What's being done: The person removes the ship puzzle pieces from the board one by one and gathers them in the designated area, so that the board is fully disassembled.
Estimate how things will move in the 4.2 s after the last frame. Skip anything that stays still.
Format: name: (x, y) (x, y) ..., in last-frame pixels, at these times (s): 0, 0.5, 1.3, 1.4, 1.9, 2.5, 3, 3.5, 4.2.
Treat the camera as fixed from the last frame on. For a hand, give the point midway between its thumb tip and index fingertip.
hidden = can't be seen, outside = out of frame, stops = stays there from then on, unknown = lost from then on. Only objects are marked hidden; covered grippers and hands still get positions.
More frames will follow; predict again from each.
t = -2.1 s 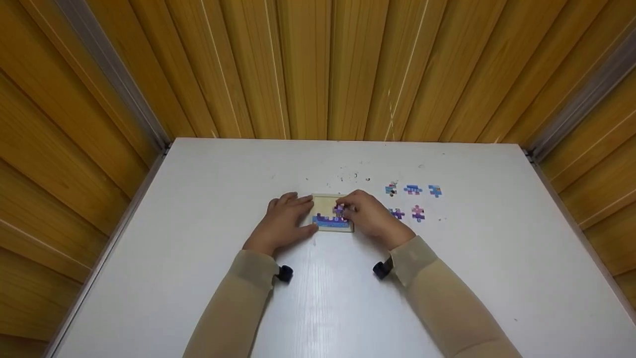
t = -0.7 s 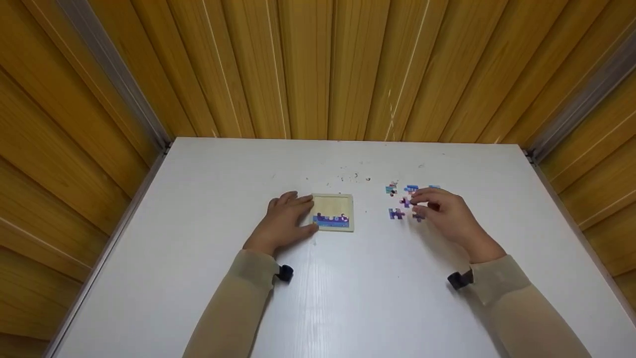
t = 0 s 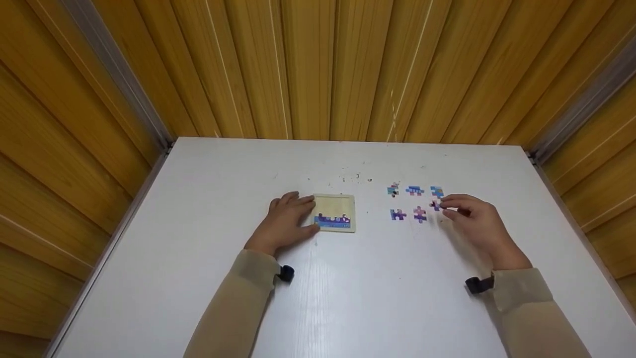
right hand: (446, 212) (450, 215) (452, 219) (453, 219) (453, 219) (444, 206) (414, 187) (389, 174) (359, 173)

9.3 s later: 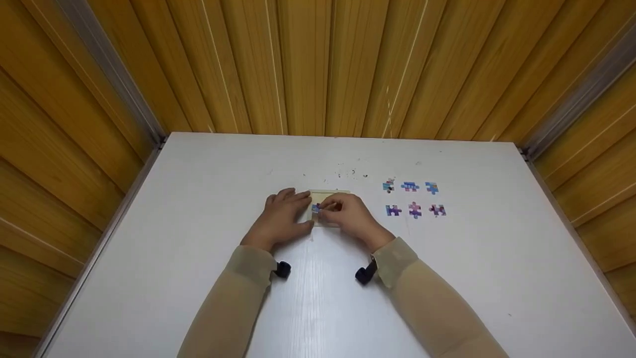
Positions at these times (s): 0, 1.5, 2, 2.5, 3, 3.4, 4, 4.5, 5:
blue corner puzzle piece with dark purple tab: (317, 209) (383, 215) (391, 218) (394, 226) (395, 233) stops
right hand: (324, 214) (390, 223) (399, 225) (403, 231) (403, 239) (403, 240) (403, 241) (403, 240) (385, 224)

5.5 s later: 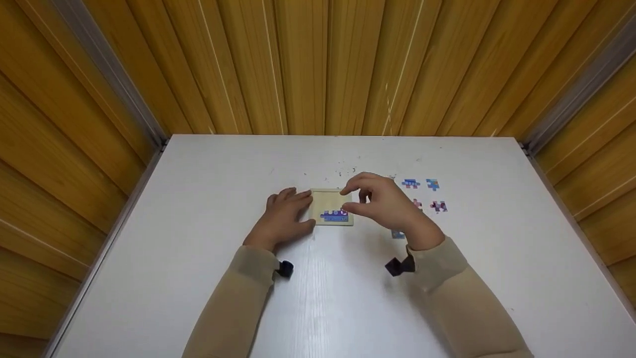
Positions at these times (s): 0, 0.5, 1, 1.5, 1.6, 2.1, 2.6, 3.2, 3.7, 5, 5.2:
right hand: (346, 205) (330, 202) (331, 208) (332, 216) (333, 217) stops

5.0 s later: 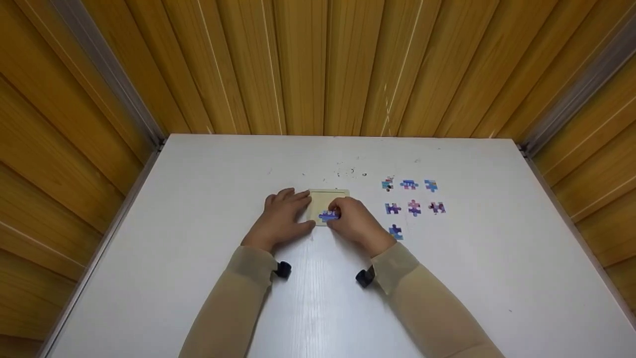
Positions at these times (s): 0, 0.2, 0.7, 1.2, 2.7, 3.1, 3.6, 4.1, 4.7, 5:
wide blue edge puzzle piece: (328, 216) (328, 216) (329, 216) (332, 219) (423, 220) (425, 224) (422, 233) stops
right hand: (335, 220) (334, 221) (333, 221) (338, 225) (427, 227) (430, 230) (427, 237) (425, 236) (425, 232) (423, 225)

